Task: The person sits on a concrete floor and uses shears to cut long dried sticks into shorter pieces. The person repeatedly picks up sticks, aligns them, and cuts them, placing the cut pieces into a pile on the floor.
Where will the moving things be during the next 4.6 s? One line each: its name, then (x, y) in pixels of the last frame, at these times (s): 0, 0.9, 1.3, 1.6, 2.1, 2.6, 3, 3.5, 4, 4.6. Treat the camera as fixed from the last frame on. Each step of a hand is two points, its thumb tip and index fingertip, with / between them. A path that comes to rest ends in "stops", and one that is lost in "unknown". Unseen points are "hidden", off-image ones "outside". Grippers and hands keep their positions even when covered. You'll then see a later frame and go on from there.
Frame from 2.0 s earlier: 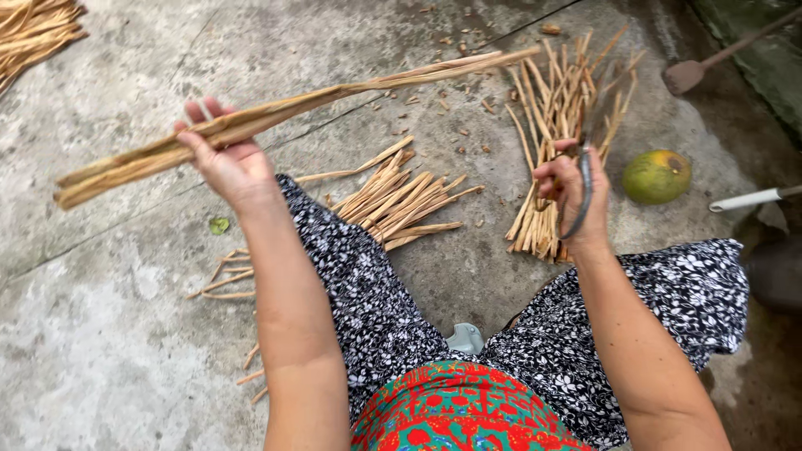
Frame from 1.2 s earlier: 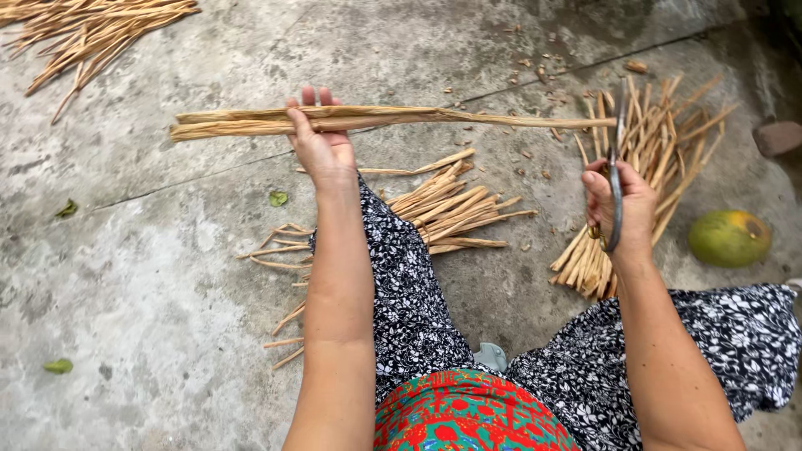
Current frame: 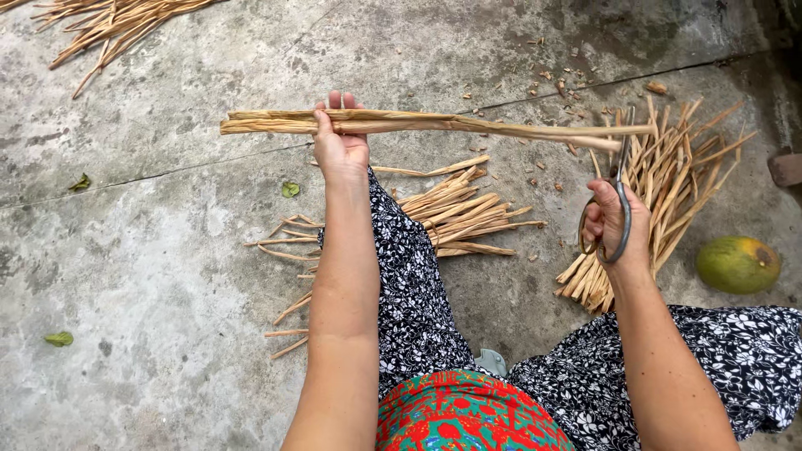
metal shears: (619, 183) (603, 207) (558, 231) (630, 222) (675, 261) (652, 275) (687, 269) (703, 239) outside (793, 218)
small bunch of dried sticks: (432, 123) (458, 171) (467, 161) (601, 152) (683, 222) (646, 247) hidden hidden hidden hidden
small bunch of dried sticks: hidden hidden hidden hidden hidden hidden (432, 234) (475, 202) (528, 228) (540, 229)
left hand: (309, 110)/(317, 99) (514, 202)/(525, 199) (523, 212)/(533, 213) (516, 187)/(535, 163) (459, 166)/(463, 156) (449, 219)/(449, 210) (456, 232)/(453, 222) (506, 213)/(505, 198) (556, 251)/(563, 229) (589, 236)/(585, 239)
right hand: (601, 184)/(594, 188) (577, 222)/(599, 199) (545, 252)/(558, 231) (602, 237)/(622, 223) (651, 256)/(674, 256) (631, 278)/(651, 280) (653, 270)/(681, 268) (663, 243)/(688, 234) (726, 228)/(760, 215) (717, 221)/(745, 208)

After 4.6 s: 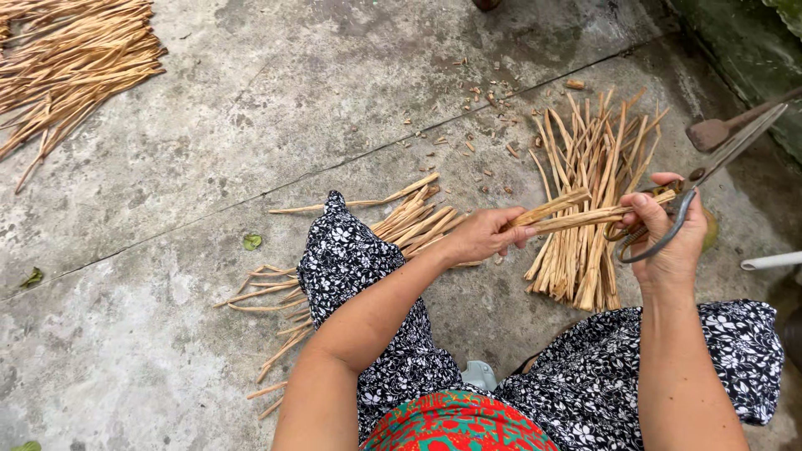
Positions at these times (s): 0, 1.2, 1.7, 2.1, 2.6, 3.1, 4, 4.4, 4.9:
metal shears: (695, 180) (663, 177) (643, 183) (619, 189) (565, 203) (563, 201) (596, 184) (623, 178) (695, 194)
small bunch of dried sticks: (489, 233) (481, 228) (493, 240) (448, 212) (434, 202) (432, 202) (477, 228) (499, 236) (551, 206)
left hand: (533, 231)/(532, 234) (532, 215)/(534, 217) (544, 226)/(550, 230) (497, 189)/(505, 184) (477, 189)/(481, 183) (477, 190)/(480, 184) (527, 229)/(523, 213) (545, 239)/(539, 220) (546, 213)/(564, 220)
right hand: (636, 195)/(656, 179) (615, 201)/(635, 185) (593, 201)/(613, 184) (585, 207)/(599, 182) (542, 231)/(556, 200) (540, 226)/(552, 203) (561, 210)/(573, 183) (573, 197)/(590, 184) (637, 192)/(636, 192)

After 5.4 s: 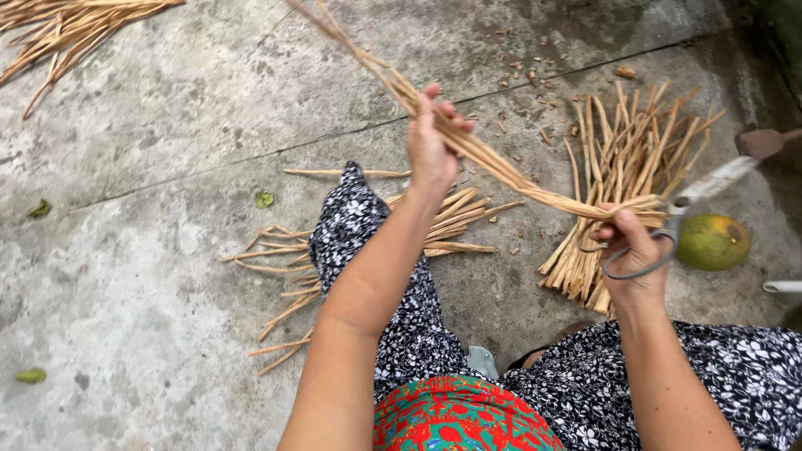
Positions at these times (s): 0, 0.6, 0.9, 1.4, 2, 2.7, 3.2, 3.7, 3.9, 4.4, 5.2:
metal shears: (677, 207) (692, 193) (626, 195) (615, 192) (632, 193) (655, 187) (648, 184) (522, 204) (515, 210) (561, 222) (623, 259)
small bunch of dried sticks: (466, 143) (457, 134) (470, 154) (472, 162) (473, 181) (470, 191) (456, 155) (478, 142) (484, 149) (487, 115) (622, 231)
left hand: (424, 96)/(445, 91) (467, 139)/(483, 152) (483, 168)/(490, 179) (486, 179)/(489, 189) (488, 197)/(491, 203) (476, 208)/(483, 211) (470, 169)/(471, 173) (484, 117)/(497, 136) (487, 114)/(501, 132) (507, 128)/(503, 94) (440, 152)/(434, 137)
right hand: (620, 213)/(624, 208) (648, 202)/(666, 187) (594, 215)/(611, 187) (588, 215)/(599, 196) (595, 213)/(614, 189) (628, 195)/(636, 187) (611, 195)/(620, 188) (493, 231)/(507, 211) (487, 238)/(502, 217) (541, 231)/(556, 219) (603, 256)/(629, 262)

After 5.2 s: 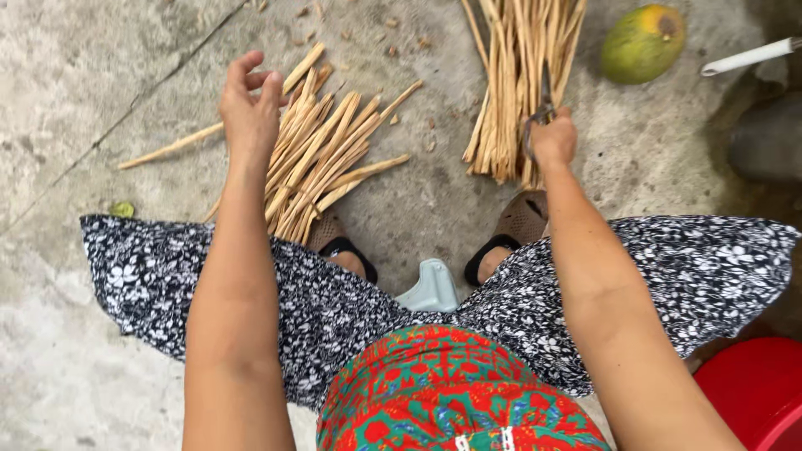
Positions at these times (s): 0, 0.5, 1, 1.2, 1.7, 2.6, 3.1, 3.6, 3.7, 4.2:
metal shears: (546, 110) (586, 95) (639, 107) (619, 89) (556, 78) (655, 63) (572, 61) (524, 102) (499, 109) (498, 98)
small bunch of dried sticks: hidden hidden (318, 178) (313, 170) (302, 144) (361, 176) (372, 179) (311, 151) stops
left hand: (275, 75)/(258, 54) (318, 145)/(312, 147) (337, 161)/(326, 152) (349, 158)/(330, 151) (327, 133)/(327, 118) (401, 161)/(419, 150) (426, 160)/(442, 157) (352, 129)/(367, 113) (350, 134)/(365, 120) (361, 135)/(371, 124)
right hand: (524, 116)/(553, 111) (559, 106)/(576, 99) (603, 130)/(609, 109) (588, 119)/(595, 92) (530, 108)/(537, 81) (556, 85)/(585, 67) (497, 107)/(525, 72) (483, 153)/(501, 85) (470, 170)/(483, 103) (467, 153)/(483, 111)

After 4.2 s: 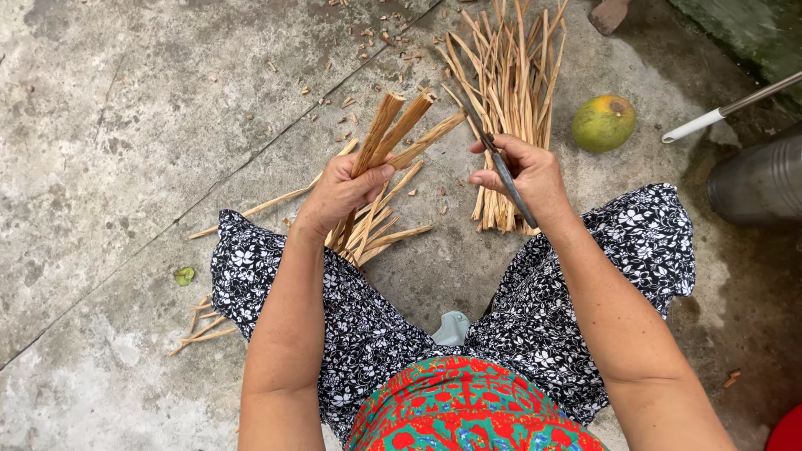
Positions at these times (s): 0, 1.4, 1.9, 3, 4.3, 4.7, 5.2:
metal shears: (486, 140) (506, 129) (530, 107) (460, 137) (441, 115) (441, 113) (454, 147)
small bunch of dried sticks: (356, 185) (353, 181) (411, 209) (208, 149) (207, 161) (147, 190) (315, 159)
left hand: (390, 171)/(397, 166) (387, 161)/(390, 172) (451, 204)/(441, 189) (160, 147)/(175, 133) (141, 174)/(155, 164) (128, 183)/(143, 169) (320, 160)/(324, 152)
right hand: (470, 181)/(477, 151) (477, 159)/(485, 139) (484, 137)/(500, 109) (449, 163)/(448, 145) (432, 126)/(427, 131) (425, 128)/(427, 131) (428, 166)/(448, 131)

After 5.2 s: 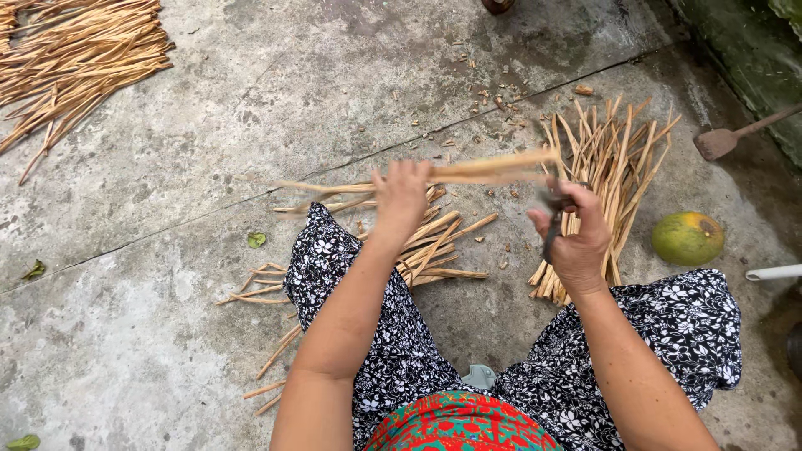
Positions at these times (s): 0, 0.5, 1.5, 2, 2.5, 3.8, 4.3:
metal shears: (556, 203) (507, 231) (620, 247) (631, 243) (643, 238) (695, 222) (672, 214)
small bunch of dried sticks: (416, 178) (422, 187) (612, 215) (615, 222) (607, 223) hidden hidden
small bunch of dried sticks: hidden hidden hidden hidden hidden (377, 251) (402, 204)
left hand: (422, 179)/(427, 175) (461, 202)/(472, 190) unknown
right hand: (526, 213)/(556, 188) (501, 248)/(516, 223) (594, 248)/(624, 248) (604, 244)/(633, 247) (616, 238)/(641, 241) (658, 238)/(671, 225) (636, 221)/(648, 207)

